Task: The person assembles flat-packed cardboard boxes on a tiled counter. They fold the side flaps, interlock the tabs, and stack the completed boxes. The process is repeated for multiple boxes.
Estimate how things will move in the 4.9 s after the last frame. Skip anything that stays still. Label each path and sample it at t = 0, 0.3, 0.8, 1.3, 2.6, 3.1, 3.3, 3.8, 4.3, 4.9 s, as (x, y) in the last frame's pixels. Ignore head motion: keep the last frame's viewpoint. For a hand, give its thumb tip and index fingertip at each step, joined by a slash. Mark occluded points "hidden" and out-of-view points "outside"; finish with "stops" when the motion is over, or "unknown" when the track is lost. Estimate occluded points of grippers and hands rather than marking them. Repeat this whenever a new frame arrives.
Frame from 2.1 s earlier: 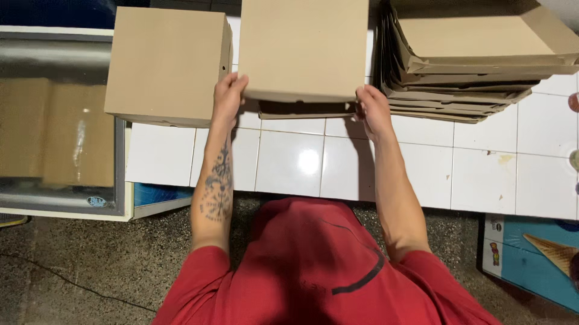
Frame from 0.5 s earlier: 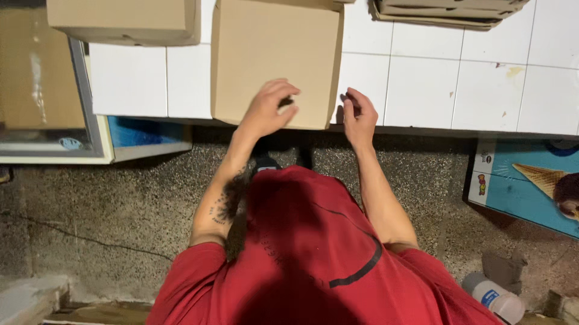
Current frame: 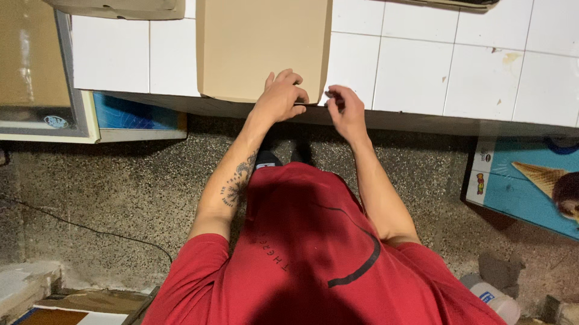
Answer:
left hand: (305, 111)/(306, 104) (319, 107)/(310, 100) (325, 84)/(314, 89) (326, 81)/(317, 87) (206, 99)/(197, 83) (207, 101)/(198, 79) (203, 95)/(195, 88) (195, 93)/(197, 103) (198, 95)/(206, 95) (200, 93)/(205, 97)
right hand: (330, 99)/(328, 89) (324, 99)/(323, 99) (322, 92)/(326, 98) (328, 112)/(327, 95) (219, 97)/(221, 97) (221, 97)/(224, 98) (217, 96)/(217, 94) (218, 96)/(222, 102) stops

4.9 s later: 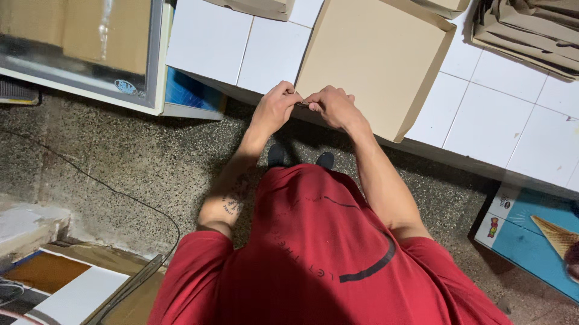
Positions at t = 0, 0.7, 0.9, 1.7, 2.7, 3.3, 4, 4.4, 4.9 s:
brown cardboard box tray: (373, 67) (370, 64) (376, 63) (372, 64) (365, 69) (365, 68) (377, 63) (380, 70) (391, 68)
left hand: (293, 98)/(298, 103) (287, 93)/(284, 95) (295, 92)/(296, 86) (408, 74)/(412, 60) (432, 30)/(428, 26) (433, 26)/(430, 28) outside (336, 10)/(334, 1) outside
right hand: (308, 106)/(308, 109) (310, 108)/(308, 108) (326, 116)/(323, 113) (453, 63)/(453, 57) (455, 21)/(450, 26) (443, 31)/(443, 35) (411, 23)/(408, 6) outside outside

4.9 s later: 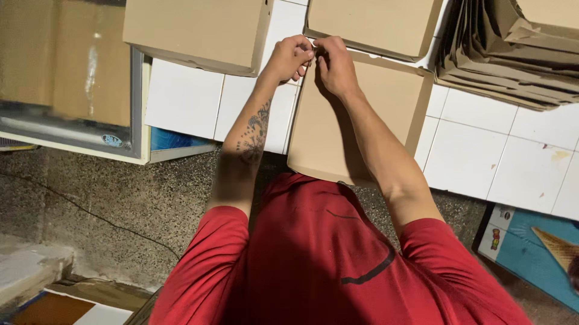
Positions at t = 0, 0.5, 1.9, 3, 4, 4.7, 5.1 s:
brown cardboard box tray: (360, 117) (359, 117) (355, 118) (351, 115) (355, 128) (360, 134) (359, 135)
left hand: (311, 54)/(310, 55) (306, 54)/(308, 58) (311, 47)/(316, 38) (295, 68)/(299, 56) (312, 147)/(311, 128) (309, 163)/(300, 141) (290, 170)/(277, 153)
right hand: (324, 58)/(314, 45) (326, 59)/(316, 50) (318, 64)/(315, 51) (395, 107)/(398, 93) (402, 191)/(399, 181) (398, 209)/(403, 190) (388, 206)/(395, 199)

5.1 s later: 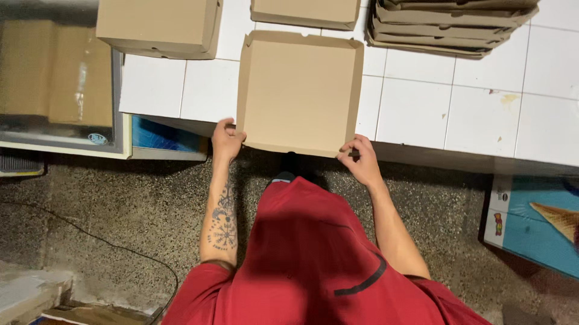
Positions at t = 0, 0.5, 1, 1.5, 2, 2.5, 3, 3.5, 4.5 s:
brown cardboard box tray: (299, 92) (286, 60) outside outside outside hidden hidden hidden (305, 9)
brown cardboard box tray with side hole: (305, 9) (305, 9) outside (285, 63) (283, 83) (287, 82) (288, 82) (288, 82) (277, 83)
left hand: (244, 134)/(232, 121) (229, 112)/(223, 97) (204, 7)/outside outside outside (304, 137)/(305, 124) (322, 139)/(324, 134) (322, 138)/(325, 135) (228, 132)/(227, 121)
right hand: (337, 156)/(343, 150) (359, 109)/(371, 91) (322, 36)/(328, 26) (307, 118)/(309, 116) (303, 138)/(304, 137) (335, 134)/(332, 128) (340, 134)/(340, 130) (342, 135)/(345, 116) (240, 123)/(238, 122)

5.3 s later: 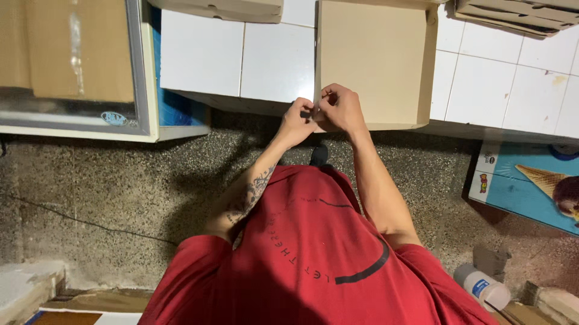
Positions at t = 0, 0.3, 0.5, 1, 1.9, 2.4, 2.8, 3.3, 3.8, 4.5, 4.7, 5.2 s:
left hand: (313, 125)/(312, 106) (317, 91)/(309, 81) (334, 68)/(332, 57) (423, 69)/(414, 51) (435, 57)/(444, 30) (430, 56)/(440, 35) (434, 57)/(443, 39) (425, 35)/(430, 31) (319, 12)/outside (318, 14)/outside (319, 18)/outside (321, 16)/outside
right hand: (324, 100)/(321, 98) (326, 100)/(322, 93) (369, 82)/(368, 77) (455, 31)/(453, 23) (460, 20)/(459, 21) (458, 23)/(455, 23) (465, 15)/(459, 18) (465, 13)/(455, 22) outside outside/(359, 0) outside/(358, 3) outside/(356, 4)

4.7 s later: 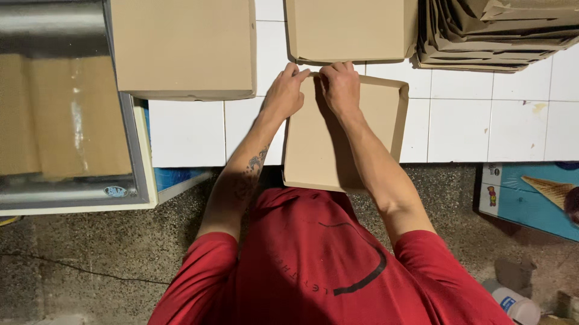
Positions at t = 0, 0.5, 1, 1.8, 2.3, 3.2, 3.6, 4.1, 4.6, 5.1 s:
brown cardboard box tray with side hole: (345, 133) (344, 132) (345, 129) (344, 132) (366, 137) (362, 96) (369, 14) outside outside (355, 1)
left hand: (290, 93)/(308, 72) (291, 92)/(306, 68) (289, 95)/(291, 66) (296, 132)/(287, 113) (301, 162)/(288, 136) (300, 138)/(290, 107) (306, 67)/(299, 34) (312, 45)/(299, 24) (314, 69)/(311, 60) (298, 69)/(295, 62)
right hand: (324, 75)/(323, 79) (312, 71)/(323, 77) (327, 82)/(329, 73) (402, 143)/(406, 139) (424, 151)/(421, 138) (423, 145)/(433, 98) (429, 61)/(435, 38) (404, 50)/(421, 29) (398, 74)/(399, 63) (397, 68)/(398, 59)

